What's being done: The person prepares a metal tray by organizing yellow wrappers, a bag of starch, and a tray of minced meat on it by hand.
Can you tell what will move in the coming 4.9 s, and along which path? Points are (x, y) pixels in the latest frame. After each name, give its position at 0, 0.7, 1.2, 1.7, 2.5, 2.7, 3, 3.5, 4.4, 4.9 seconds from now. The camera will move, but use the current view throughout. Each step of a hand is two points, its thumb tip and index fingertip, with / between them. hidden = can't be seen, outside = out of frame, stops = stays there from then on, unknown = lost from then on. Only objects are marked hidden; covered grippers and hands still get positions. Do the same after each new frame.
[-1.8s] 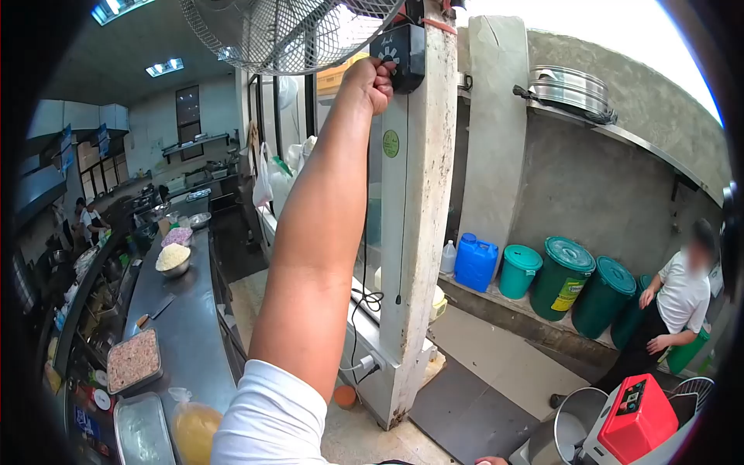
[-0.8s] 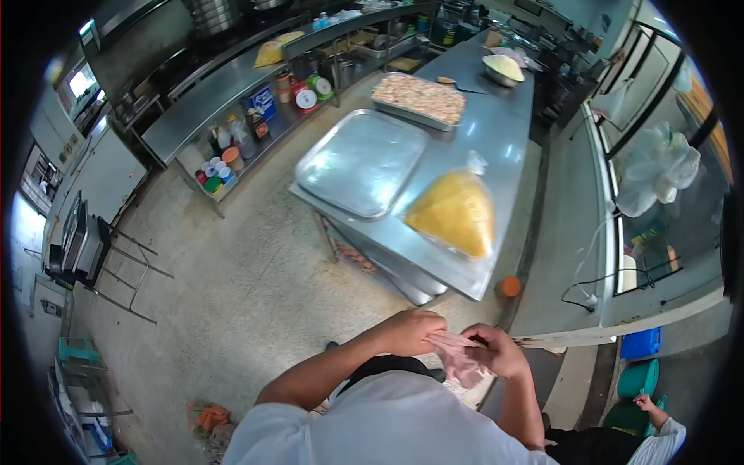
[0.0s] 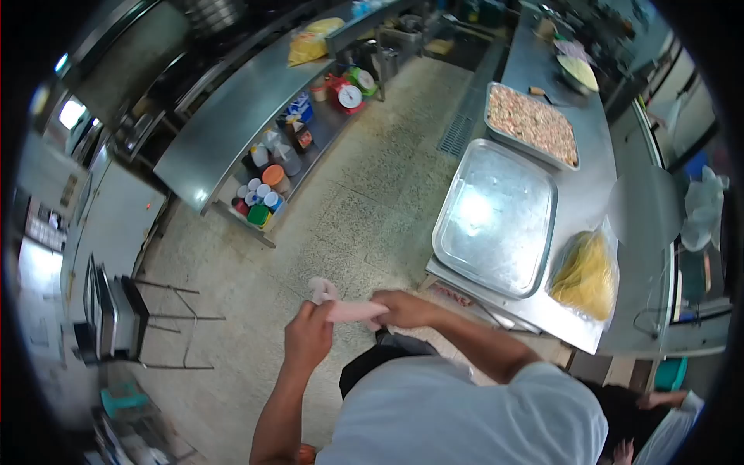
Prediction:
pink cloth: (346, 308) (324, 59) (435, 11) (485, 8) (565, 146) (578, 196) (573, 244) (572, 243) (611, 191) (611, 191)
empty metal tray: (496, 217) (496, 217) (496, 217) (496, 217) (505, 207) (500, 217) (508, 211) (513, 206) stops
bag of yellow wrappers: (586, 274) (586, 274) (586, 274) (586, 274) (586, 274) (586, 274) (586, 274) (586, 274) (587, 274) (592, 256)
left hand: (325, 319)/(331, 306) (310, 103)/(345, 105) (435, 57)/(448, 68) (469, 53)/(485, 60) (477, 157)/(495, 168) (477, 178)/(495, 189) (486, 174)/(500, 184) (531, 174)/(538, 180) (590, 214)/(583, 209) (591, 156)/(592, 160)
right hand: (375, 321)/(370, 315) (327, 112)/(322, 102) (421, 59)/(430, 56) (465, 61)/(473, 66) (543, 213)/(552, 228) (556, 268)/(557, 274) (561, 300)/(559, 305) (541, 296)/(552, 297) (581, 230)/(602, 232) (593, 234)/(594, 234)

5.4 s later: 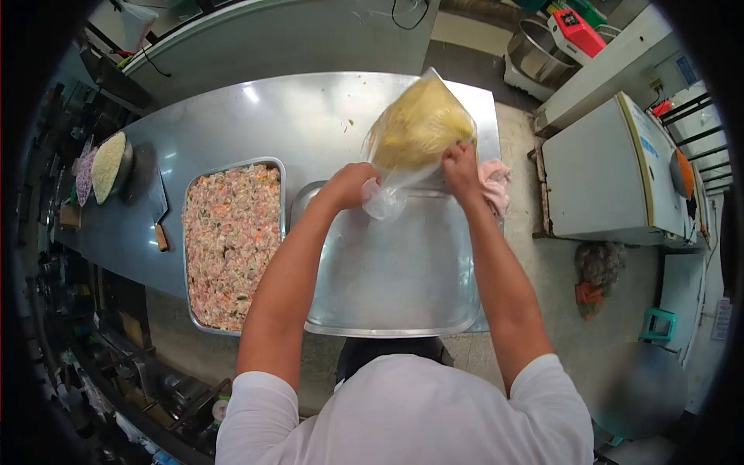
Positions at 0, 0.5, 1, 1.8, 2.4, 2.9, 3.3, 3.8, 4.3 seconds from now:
left hand: (374, 190)/(381, 178) (364, 195)/(351, 192) (392, 199)/(389, 191) (367, 166)/(368, 152) (375, 136)/(382, 153) (399, 172)/(385, 148) (358, 129)/(365, 123) (381, 135)/(374, 132) (369, 105)/(375, 102)
right hand: (449, 158)/(446, 156) (453, 173)/(460, 162) (468, 154)/(478, 137) (462, 160)/(448, 157) (460, 155)/(452, 152) (442, 164)/(461, 145) (485, 147)/(476, 139) (448, 136)/(445, 134) (469, 128)/(457, 133)

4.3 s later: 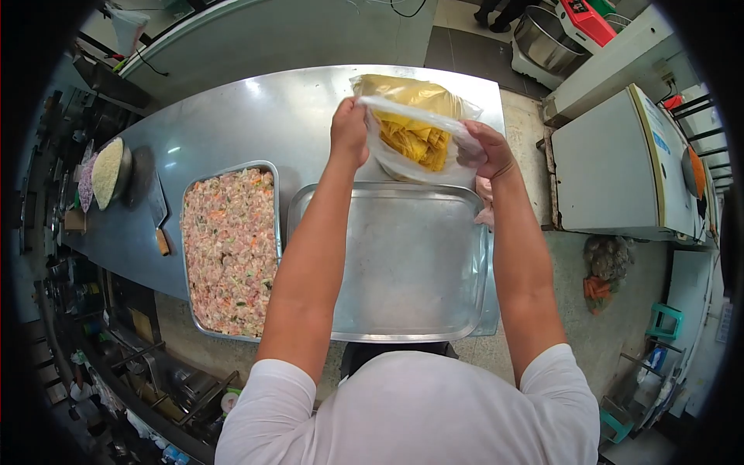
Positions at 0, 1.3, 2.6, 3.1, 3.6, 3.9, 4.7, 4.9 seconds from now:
pink cloth: (485, 200) (485, 200) (485, 200) (485, 200) (521, 251) (467, 338) (499, 185) (491, 176)
left hand: (362, 103)/(369, 99) (373, 147)/(379, 129) (389, 143)/(404, 117) (384, 163)/(393, 127) (479, 250)/(478, 243) (541, 274)/(530, 265) (447, 377)/(445, 367) (377, 439)/(366, 428)
right hand: (470, 128)/(457, 132) (429, 150)/(434, 140) (447, 190)/(438, 185) (439, 214)/(439, 198) (527, 225)/(527, 205) (551, 296)/(528, 272) (486, 159)/(484, 147) (480, 155)/(475, 145)

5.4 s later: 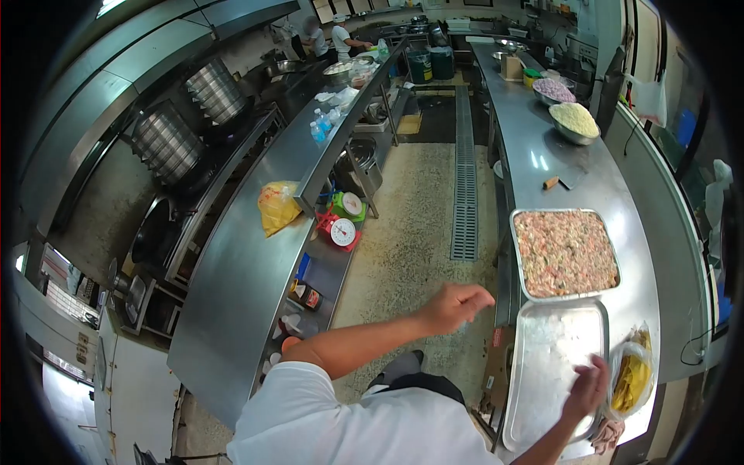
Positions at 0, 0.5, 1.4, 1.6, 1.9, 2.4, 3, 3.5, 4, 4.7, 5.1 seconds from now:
left hand: (485, 301)/(487, 306) (401, 186)/(408, 196) (407, 86)/(413, 85) (406, 82)/(412, 84) (418, 58)/(422, 58) (429, 42)/(430, 41) (419, 42)/(422, 47) (424, 29)/(425, 31) (433, 25)/(436, 27) (427, 31)/(426, 32) (425, 28)/(427, 30)
right hand: (592, 370)/(591, 360) (414, 192)/(404, 191) (395, 85)/(390, 89) (399, 88)/(394, 86) (409, 60)/(409, 56) (427, 45)/(427, 42) (421, 44)/(418, 46) (427, 32)/(425, 34) (433, 33)/(433, 34) (427, 31)/(427, 30) (427, 29)/(426, 29)

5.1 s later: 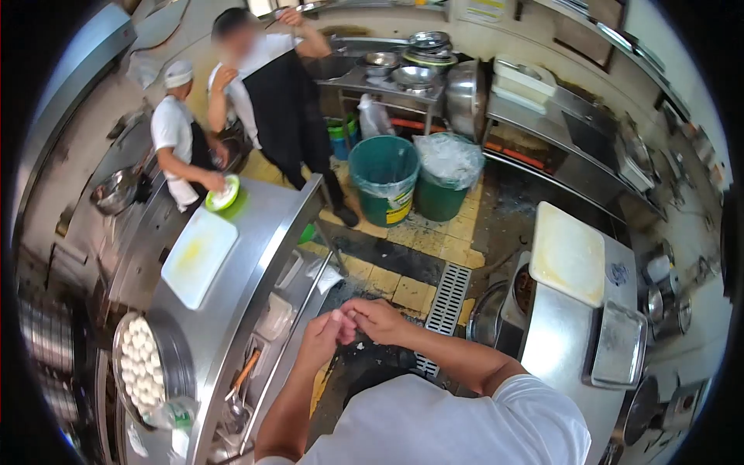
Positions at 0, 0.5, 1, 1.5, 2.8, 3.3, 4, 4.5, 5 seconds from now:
clear plastic bag with blue print: (172, 464) (172, 464) (172, 464) (172, 464) (172, 464) outside outside outside outside
left hand: (339, 312)/(352, 323) (291, 388)/(296, 384) outside outside unknown
right hand: (355, 314)/(345, 310) (293, 381)/(287, 380) outside outside unknown

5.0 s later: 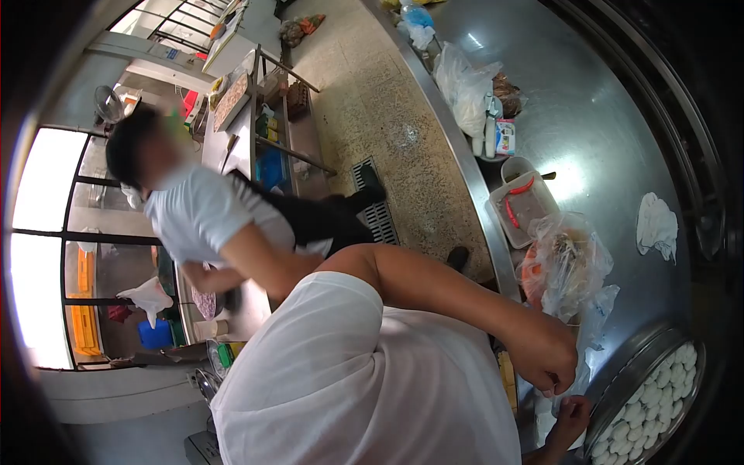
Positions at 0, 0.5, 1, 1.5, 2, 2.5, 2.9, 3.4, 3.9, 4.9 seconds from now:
clear plastic bag with blue print: (560, 393) (552, 429) (515, 404) (543, 437) (533, 456) outside outside outside outside outside
left hand: (545, 396)/(549, 390) (478, 446)/(511, 441) (447, 428)/(459, 418) (514, 463)/(527, 451) outside outside outside outside outside unknown
right hand: (565, 401)/(570, 402) (533, 442)/(541, 443) (521, 452)/(527, 450) outside outside outside outside outside outside outside

